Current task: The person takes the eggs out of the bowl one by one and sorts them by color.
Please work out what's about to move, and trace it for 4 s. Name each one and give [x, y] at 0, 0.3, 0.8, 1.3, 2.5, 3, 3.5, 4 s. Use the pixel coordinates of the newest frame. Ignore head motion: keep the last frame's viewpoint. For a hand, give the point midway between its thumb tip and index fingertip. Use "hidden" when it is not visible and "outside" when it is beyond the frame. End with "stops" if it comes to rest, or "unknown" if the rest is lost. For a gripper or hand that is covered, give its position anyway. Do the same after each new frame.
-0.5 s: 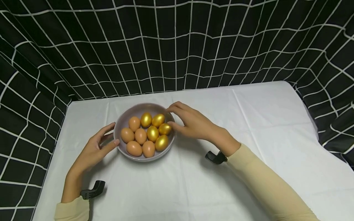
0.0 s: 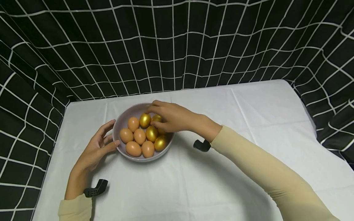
golden egg: [145, 120] [145, 120] [143, 122] [143, 123] [143, 123] [141, 121] [143, 112] [161, 105]
right hand: [160, 118] [153, 114] [149, 121] [152, 122] [153, 121] [152, 120] [152, 114] [169, 105]

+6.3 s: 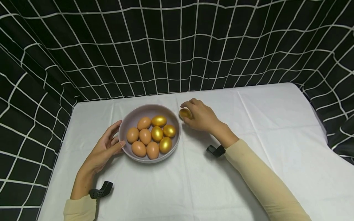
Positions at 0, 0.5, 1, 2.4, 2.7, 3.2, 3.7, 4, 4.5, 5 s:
golden egg: [159, 121] [159, 121] [159, 121] [156, 123] [156, 122] [161, 112] [178, 106] [185, 103] [195, 104] [200, 108]
right hand: [190, 113] [185, 108] [169, 114] [164, 123] [164, 122] [169, 113] [185, 106] [191, 102] [200, 103] [205, 106]

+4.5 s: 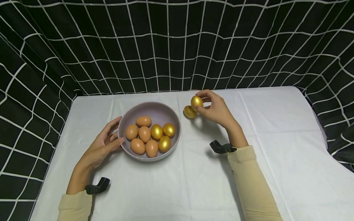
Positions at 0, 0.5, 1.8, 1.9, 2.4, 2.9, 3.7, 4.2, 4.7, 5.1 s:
golden egg: [157, 132] [157, 132] [157, 132] [157, 132] [157, 132] [154, 132] hidden hidden [156, 119] [164, 112]
right hand: [202, 102] [206, 106] [182, 108] [179, 110] [165, 121] [166, 130] [163, 132] [164, 130] [165, 120] [170, 111]

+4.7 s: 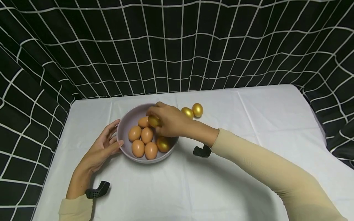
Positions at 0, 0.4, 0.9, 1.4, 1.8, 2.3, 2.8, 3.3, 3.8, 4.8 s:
golden egg: [154, 121] [162, 113] [185, 107] [199, 104] [208, 103] [210, 108] stops
right hand: [163, 121] [168, 112] [191, 107] [204, 104] [212, 103] [213, 107] [212, 109] [212, 106] [176, 111] [166, 130]

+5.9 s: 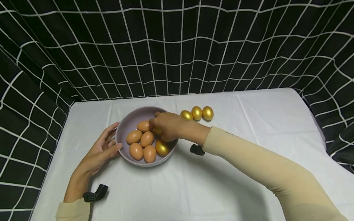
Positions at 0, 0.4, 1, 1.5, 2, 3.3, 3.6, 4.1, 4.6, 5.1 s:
golden egg: [158, 131] [158, 127] [166, 119] [183, 111] [197, 107] [218, 108] [220, 110] stops
right hand: [167, 131] [167, 127] [173, 118] [189, 111] [202, 107] [221, 106] [222, 109] [222, 110] [221, 112] [221, 109]

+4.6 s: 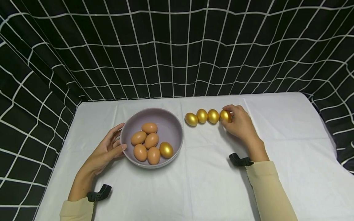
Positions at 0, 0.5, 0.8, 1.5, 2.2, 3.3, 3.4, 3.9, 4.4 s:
golden egg: [166, 150] [166, 150] [166, 150] [166, 150] [166, 150] [163, 149] [163, 148] [162, 141] [162, 130]
right hand: [227, 115] [226, 112] [225, 110] [198, 111] [170, 128] [172, 146] [172, 146] [170, 141] [169, 128]

